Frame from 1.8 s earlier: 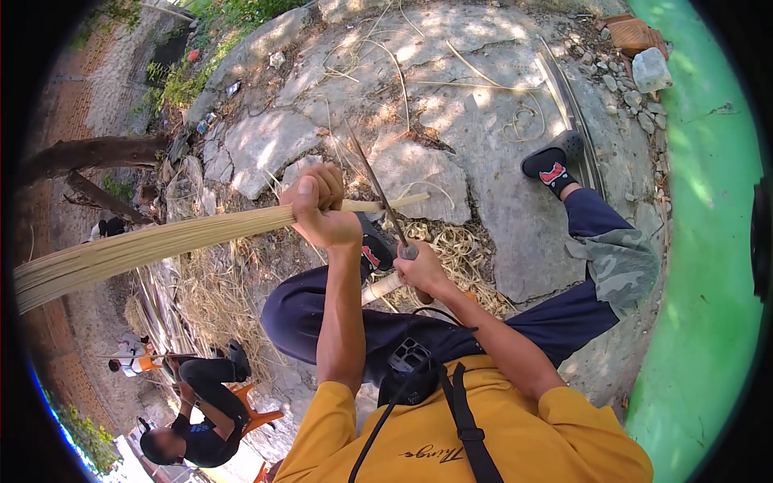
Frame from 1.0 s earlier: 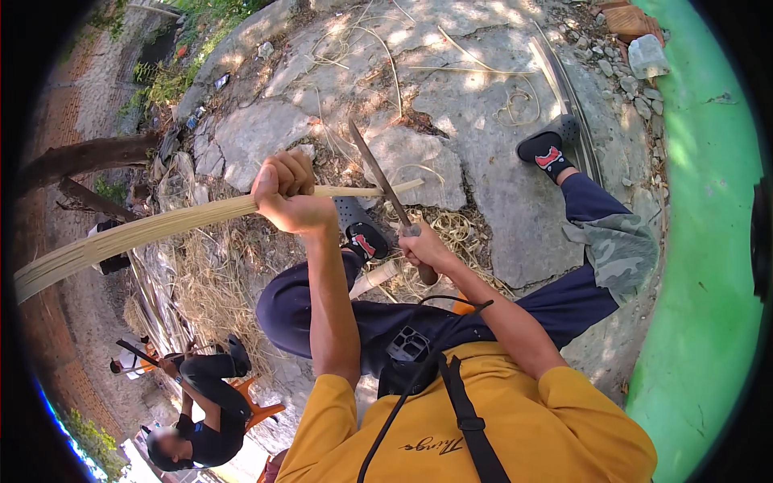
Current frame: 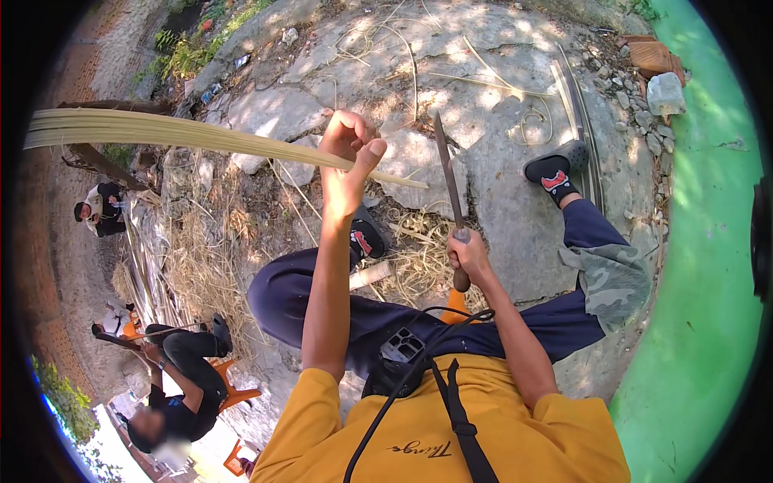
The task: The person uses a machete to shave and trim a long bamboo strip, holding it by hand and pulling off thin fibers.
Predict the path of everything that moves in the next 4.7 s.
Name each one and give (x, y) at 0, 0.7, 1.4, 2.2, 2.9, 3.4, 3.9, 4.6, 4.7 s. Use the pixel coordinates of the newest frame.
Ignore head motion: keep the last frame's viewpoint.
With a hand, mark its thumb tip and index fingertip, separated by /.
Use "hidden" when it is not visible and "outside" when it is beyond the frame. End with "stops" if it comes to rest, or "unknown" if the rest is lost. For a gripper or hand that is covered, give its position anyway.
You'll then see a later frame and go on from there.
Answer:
long bamboo strip: (193, 134) (241, 215) (255, 212) (262, 201) (269, 203) (266, 203) (267, 208) (271, 200) (263, 198)
machete with wooden handle: (455, 203) (408, 197) (403, 208) (415, 203) (387, 199) (395, 196) (419, 200) (391, 191) (385, 189)
left hand: (383, 136)/(363, 134) (345, 161)/(349, 188) (340, 178)/(339, 195) (345, 173)/(346, 192) (343, 175)/(341, 193) (342, 174)/(340, 193) (360, 176)/(352, 192) (345, 164)/(347, 186) (333, 164)/(337, 186)
right hand: (448, 240)/(453, 244) (412, 243)/(418, 240) (416, 239)/(416, 235) (419, 235)/(422, 235) (409, 243)/(407, 236) (414, 238)/(412, 235) (437, 236)/(441, 236) (394, 238)/(401, 239) (392, 233)/(398, 232)

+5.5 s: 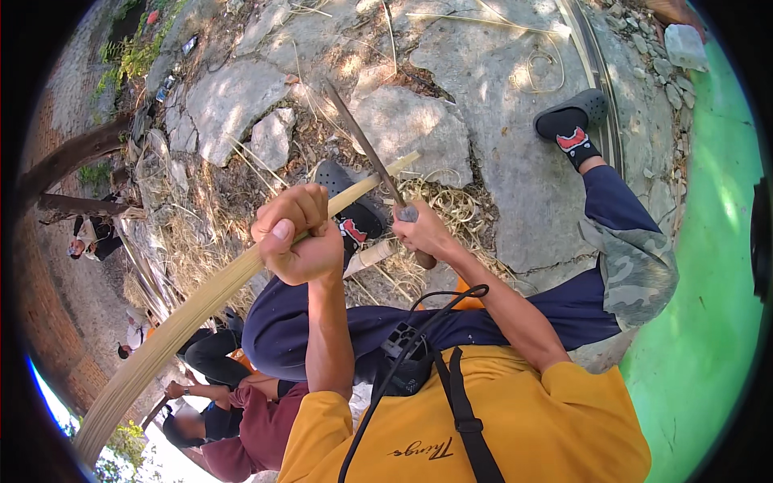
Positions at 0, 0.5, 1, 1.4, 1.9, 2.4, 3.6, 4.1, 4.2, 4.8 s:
long bamboo strip: (217, 289) (207, 286) (214, 290) (211, 283) (162, 270) (181, 58) (217, 17) (210, 4) (221, 3) (124, 139)
machete with wooden handle: (385, 178) (367, 182) (358, 181) (394, 175) (394, 164) (411, 152) (480, 199) (429, 176) (428, 182) (406, 173)
left hand: (282, 224)/(298, 236) (266, 221)/(284, 231) (286, 221)/(298, 232) (270, 220)/(287, 231) (253, 198)/(271, 213) (315, 102)/(337, 130) (375, 106)/(384, 113) (372, 104)/(369, 126) (375, 103)/(370, 131) (340, 113)/(348, 151)
right hand: (396, 226)/(402, 227) (384, 237)/(392, 234) (380, 233)/(387, 230) (402, 216)/(406, 216) (411, 202)/(417, 203) (417, 187)/(422, 188) (474, 222)/(478, 227) (429, 215)/(431, 214) (426, 219)/(429, 219) (411, 219)/(419, 224)

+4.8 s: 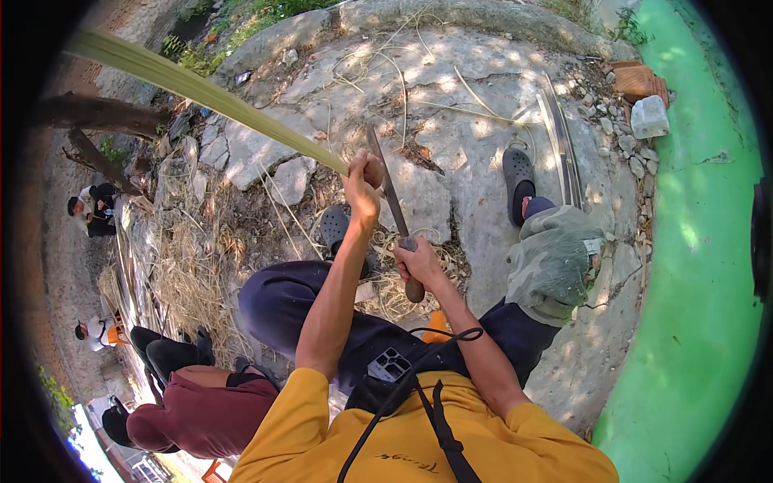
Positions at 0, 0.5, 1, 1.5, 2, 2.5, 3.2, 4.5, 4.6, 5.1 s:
long bamboo strip: (223, 103) (219, 152) (228, 157) (224, 159) (205, 174) (215, 180) (225, 180) (224, 182) (231, 179) (234, 171)
machete with wooden handle: (396, 211) (391, 214) (395, 214) (386, 206) (366, 208) (371, 208) (382, 218) (401, 224) (386, 221) (413, 230)
left hand: (364, 147)/(363, 174) (357, 161)/(356, 186) (366, 164)/(361, 187) (353, 164)/(353, 187) (332, 170)/(336, 192) (339, 172)/(339, 195) (325, 173)/(327, 193) (335, 177)/(333, 198) (339, 174)/(339, 196) (371, 171)/(363, 194)
right hand: (395, 248)/(400, 253) (393, 251)/(398, 254) (396, 247)/(399, 248) (384, 244)/(391, 246) (375, 246)/(377, 245) (380, 245)/(384, 249) (383, 245)/(387, 249) (394, 251)/(400, 251) (389, 247)/(395, 248) (410, 255)/(413, 258)

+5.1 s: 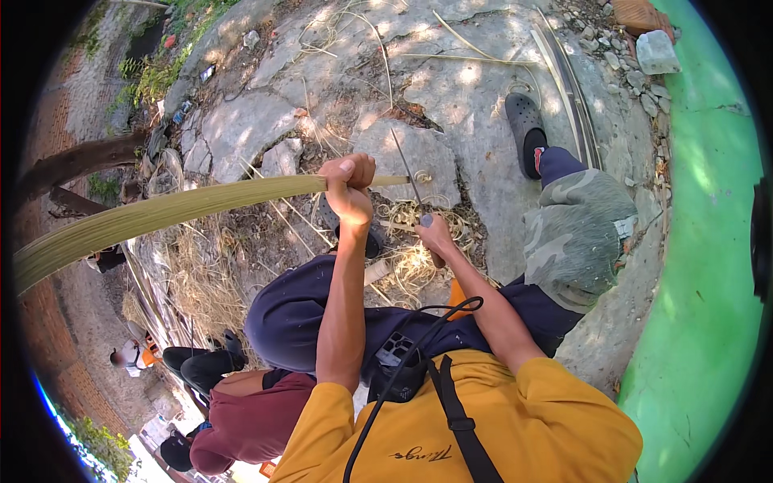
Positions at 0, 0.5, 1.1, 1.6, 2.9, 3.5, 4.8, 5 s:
long bamboo strip: (199, 202) (187, 160) (229, 96) (191, 173) (288, 258) (308, 253) (351, 263) (360, 236)
machete with wooden handle: (417, 196) (447, 190) (447, 190) (449, 244) (445, 258) stops
left hand: (345, 159)/(345, 184) (308, 148)/(322, 168) (307, 151)/(308, 157) (262, 157)/(281, 148) (283, 243)/(316, 210) (369, 301)/(387, 242) (324, 245)/(338, 218) (375, 278)/(378, 232)
right hand: (417, 223)/(422, 226) (442, 215)/(448, 215) (462, 216)/(473, 208) (471, 261)/(479, 252) (498, 217)/(496, 203) (580, 320)/(593, 312) (549, 336)/(564, 324) (602, 303)/(614, 296)

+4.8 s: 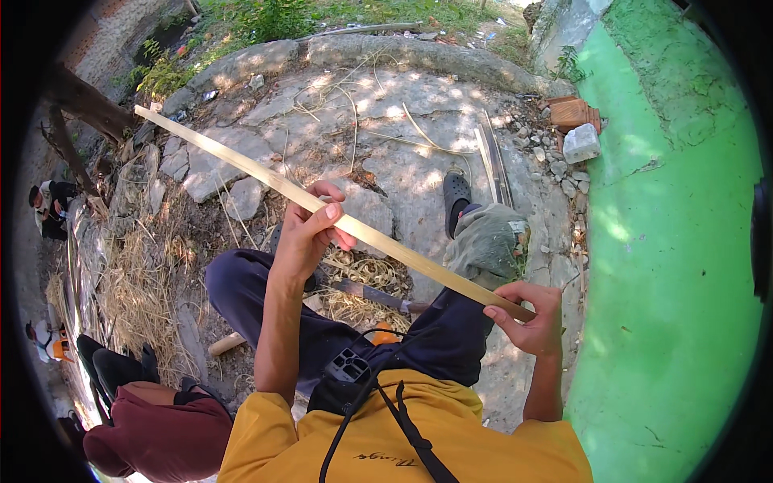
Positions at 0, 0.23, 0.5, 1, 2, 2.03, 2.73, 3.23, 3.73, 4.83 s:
long bamboo strip: (344, 222) (352, 209) (382, 192) (392, 221) (380, 240) (380, 240) (386, 254) (363, 236) (361, 187) (363, 184)
left hand: (333, 199)/(340, 192) (364, 230)/(364, 210) (273, 212)/(247, 152) (208, 191)/(192, 181) (205, 220)/(189, 214) (205, 221)/(189, 214) (190, 227)/(180, 223) (135, 198)/(165, 208) (136, 202)/(167, 207) (143, 203)/(169, 208)
right hand: (489, 305)/(499, 294) (527, 280)/(535, 271) (566, 280)/(575, 269) (601, 282)/(610, 272) (613, 292)/(611, 278) (614, 293)/(612, 279) (628, 293)/(632, 275) (630, 282)/(634, 260) (631, 263)/(620, 245) (629, 259)/(620, 243)

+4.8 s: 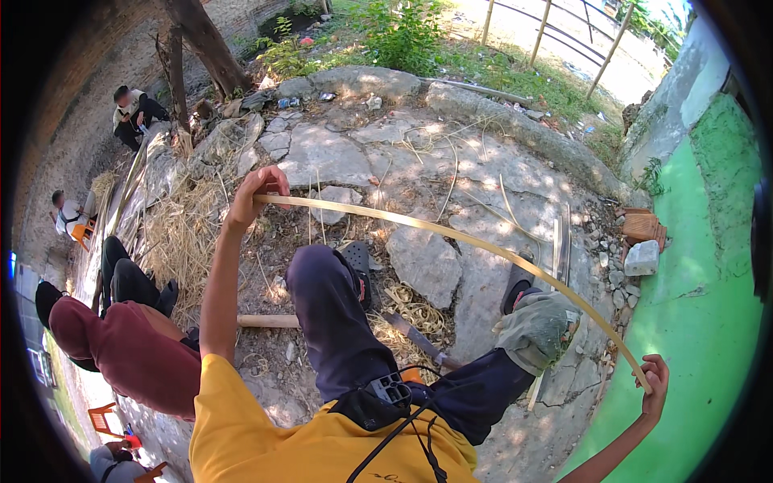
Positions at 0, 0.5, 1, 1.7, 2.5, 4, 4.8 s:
long bamboo strip: (471, 239) (472, 247) (448, 311) (454, 290) (454, 335) (402, 287) (410, 290)
machete with wooden handle: (422, 343) (422, 343) (422, 343) (422, 343) (422, 343) (421, 330) (459, 289)
left hand: (260, 165)/(280, 182) (259, 166)/(280, 185) (251, 169)/(262, 181) (270, 228)/(277, 203) (253, 251)/(267, 231) (394, 296)/(404, 295) (404, 297)/(415, 291)
right hand: (650, 370)/(647, 355) (650, 371)/(648, 356) (643, 406)/(661, 367) (641, 389)/(656, 352) (650, 399)/(669, 361) (448, 372)/(453, 363) (486, 334)/(488, 354)

